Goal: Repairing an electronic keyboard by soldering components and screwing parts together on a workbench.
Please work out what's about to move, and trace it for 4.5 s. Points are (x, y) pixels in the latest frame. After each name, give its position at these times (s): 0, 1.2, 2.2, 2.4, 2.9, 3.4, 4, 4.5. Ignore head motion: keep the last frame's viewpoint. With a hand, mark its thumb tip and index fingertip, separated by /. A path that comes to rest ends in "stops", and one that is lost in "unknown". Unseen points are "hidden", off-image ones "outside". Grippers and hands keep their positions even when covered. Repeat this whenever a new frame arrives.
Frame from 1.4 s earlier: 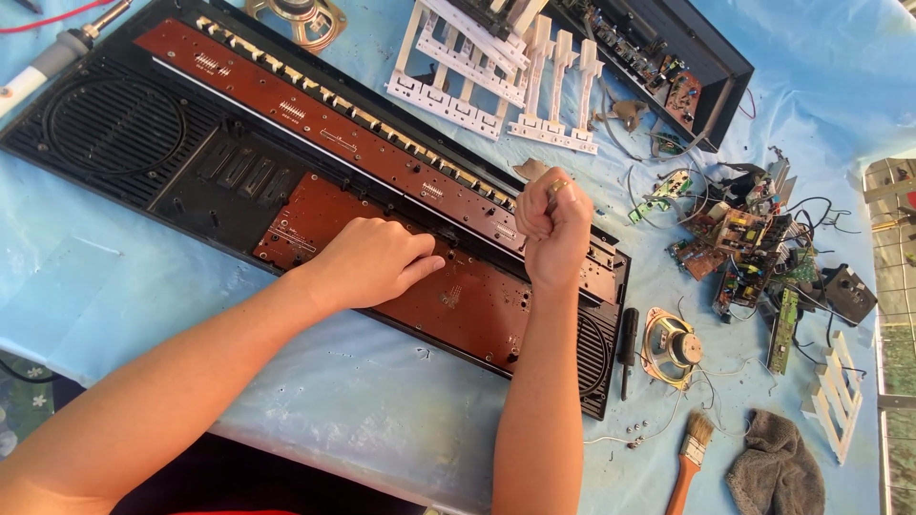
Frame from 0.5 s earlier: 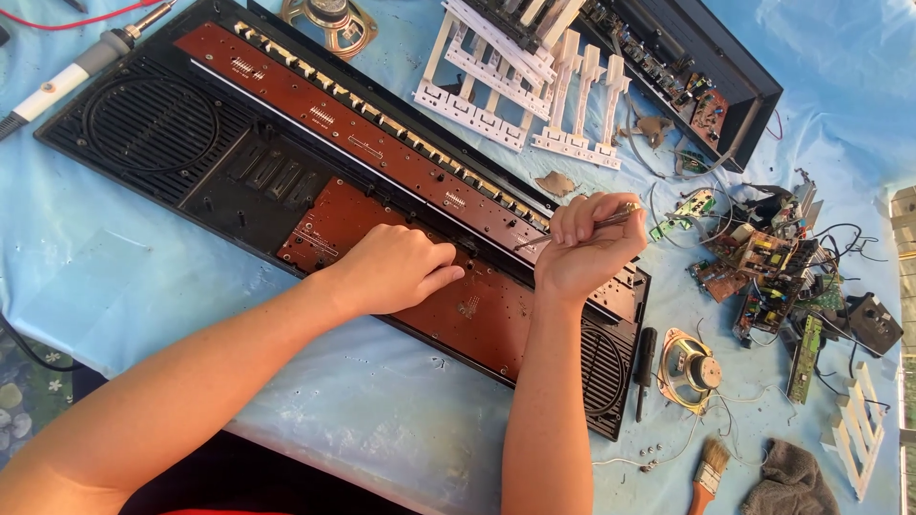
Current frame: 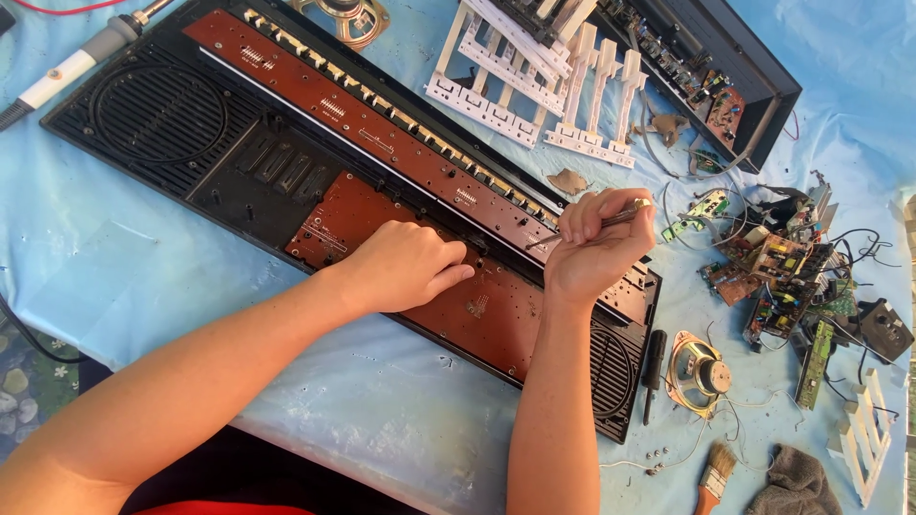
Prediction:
clear-handled screwdriver with brass cap: (590, 225) (556, 215) (577, 222) (578, 221) (607, 219) (779, 331) (727, 341) (718, 345)
left hand: (466, 264)/(451, 267) (468, 267)/(449, 269) (463, 267)/(448, 267) (466, 267)/(448, 268) (465, 272)/(436, 272) (465, 273)/(429, 273) (459, 269)/(434, 272) (456, 269)/(423, 270)
right hand: (653, 205)/(612, 216) (588, 180)/(552, 201) (627, 200)/(589, 217) (627, 199)/(589, 216) (667, 196)/(623, 206) outside/(844, 366) (720, 333)/(726, 324) (714, 338)/(715, 342)

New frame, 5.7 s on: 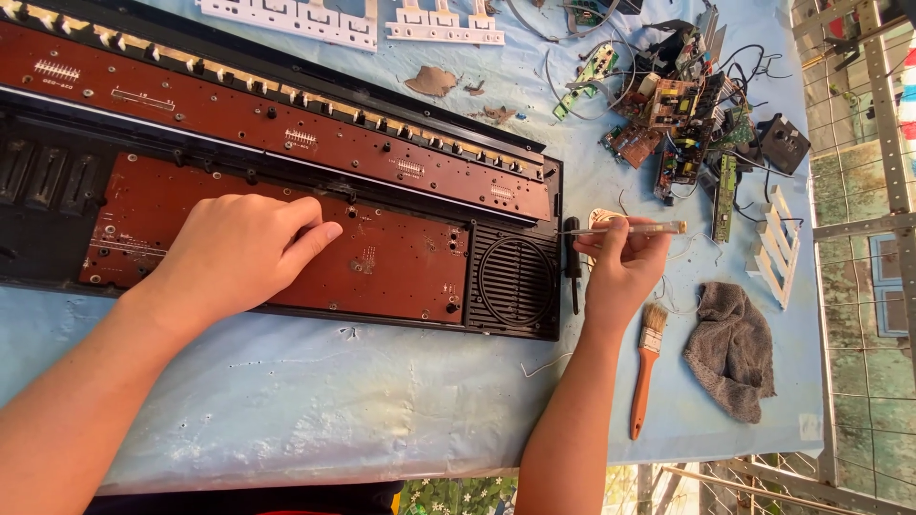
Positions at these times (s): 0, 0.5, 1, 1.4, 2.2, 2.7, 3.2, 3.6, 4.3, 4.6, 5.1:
clear-handled screwdriver with brass cap: (627, 230) (624, 244) (619, 247) (623, 244) (622, 223) (643, 216) (628, 217) (608, 213) (601, 208) (599, 214) (646, 250)
right hand: (623, 223)/(623, 223) (613, 229)/(617, 237) (618, 231)/(612, 240) (621, 228)/(619, 237) (600, 211)/(606, 218) (629, 205)/(614, 213) (612, 204)/(600, 217) (600, 202)/(586, 215) (586, 198)/(579, 209) (587, 201)/(578, 211) (640, 233)/(617, 245)

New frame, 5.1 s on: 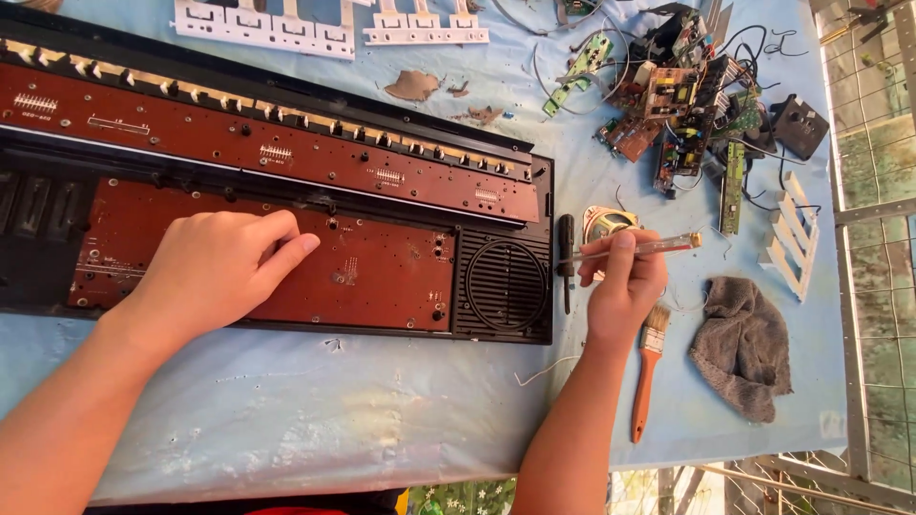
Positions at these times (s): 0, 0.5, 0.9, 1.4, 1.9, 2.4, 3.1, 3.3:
clear-handled screwdriver with brass cap: (631, 250) (608, 244) (571, 243) (571, 245) (613, 245) (599, 233) (606, 223) (596, 218)
right hand: (623, 233)/(602, 246) (598, 231)/(583, 248) (550, 230)/(543, 233) (561, 233)/(563, 238) (599, 223)/(603, 241) (579, 217)/(582, 230) (612, 218)/(603, 213) (593, 217)/(595, 210)

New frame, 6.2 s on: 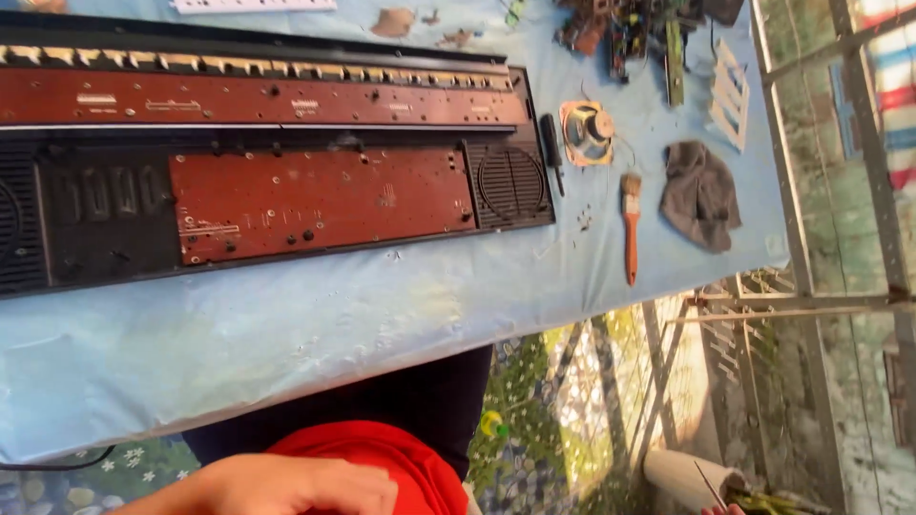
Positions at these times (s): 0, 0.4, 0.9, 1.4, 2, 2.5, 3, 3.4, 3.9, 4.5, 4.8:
clear-handled screwdriver with brass cap: hidden hidden (691, 422) (608, 343) (537, 91) (511, 100) (485, 107) (494, 107) (499, 101) (494, 111) (484, 117)
left hand: outside outside (377, 513)/(380, 511) (336, 445)/(328, 448) (395, 191)/(371, 198) (400, 198)/(374, 203) (388, 195)/(368, 197) (386, 198)/(358, 205) (390, 208)/(373, 213) (391, 211)/(377, 216) (398, 230)/(372, 239)

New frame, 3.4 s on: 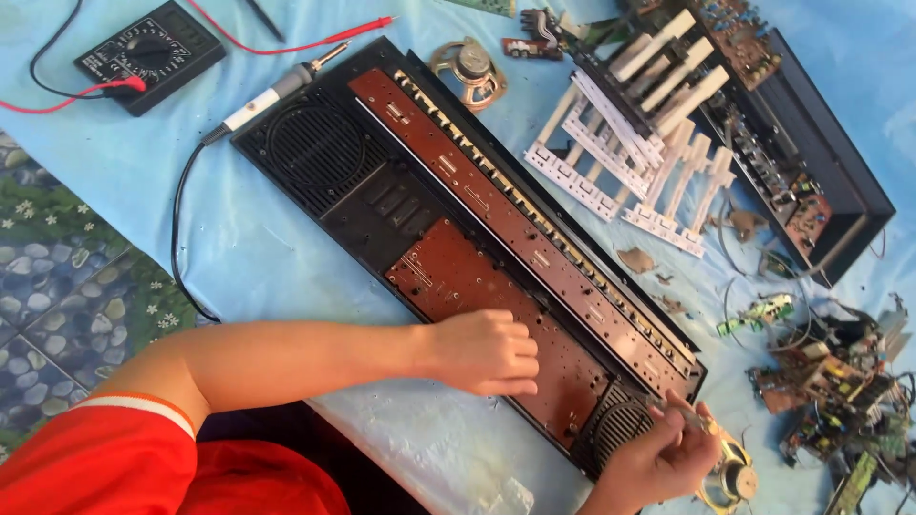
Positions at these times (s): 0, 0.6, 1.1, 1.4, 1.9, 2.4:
clear-handled screwdriver with brass cap: (678, 413) (682, 409) (672, 413) (667, 417) (581, 355) (587, 356)
left hand: (536, 391)/(510, 372) (534, 403)/(516, 390) (532, 405)/(515, 394) (521, 422)/(495, 404) (512, 436)/(488, 412) (509, 438)/(487, 415)
right hand: (685, 417)/(694, 414) (677, 411)/(682, 415) (669, 413)/(683, 417) (673, 424)/(686, 422) (588, 375)/(601, 363) (599, 377)/(611, 370)

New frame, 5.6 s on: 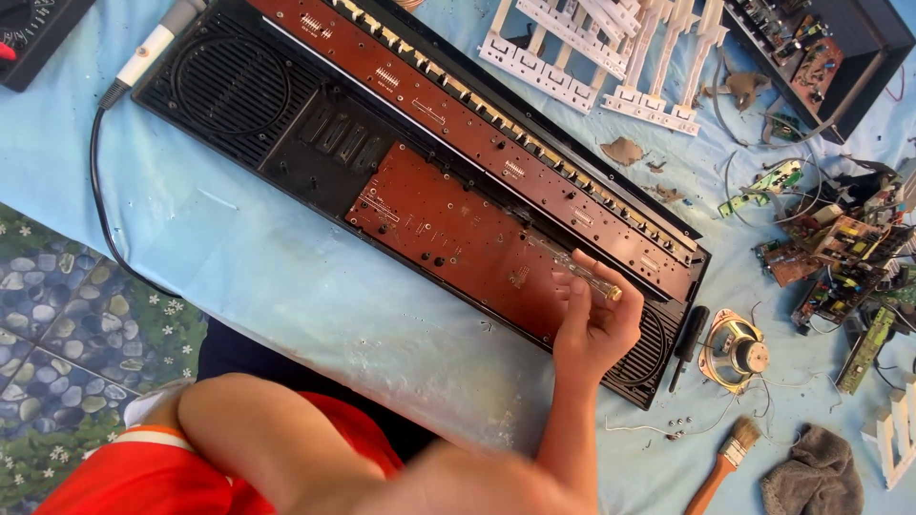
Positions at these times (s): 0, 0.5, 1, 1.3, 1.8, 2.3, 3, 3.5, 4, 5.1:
clear-handled screwdriver with brass cap: (575, 266) (569, 266) (570, 270) (578, 272) (571, 270) (506, 271) (478, 261) (477, 257) (474, 260) (452, 277)
right hand: (583, 279)/(597, 272) (579, 280)/(592, 270) (584, 286)/(592, 276) (587, 286)/(598, 274) (583, 283)/(594, 273) (517, 275)/(535, 259) (477, 268)/(500, 254) (482, 266)/(502, 237) (475, 255)/(478, 251) (423, 279)/(452, 265)

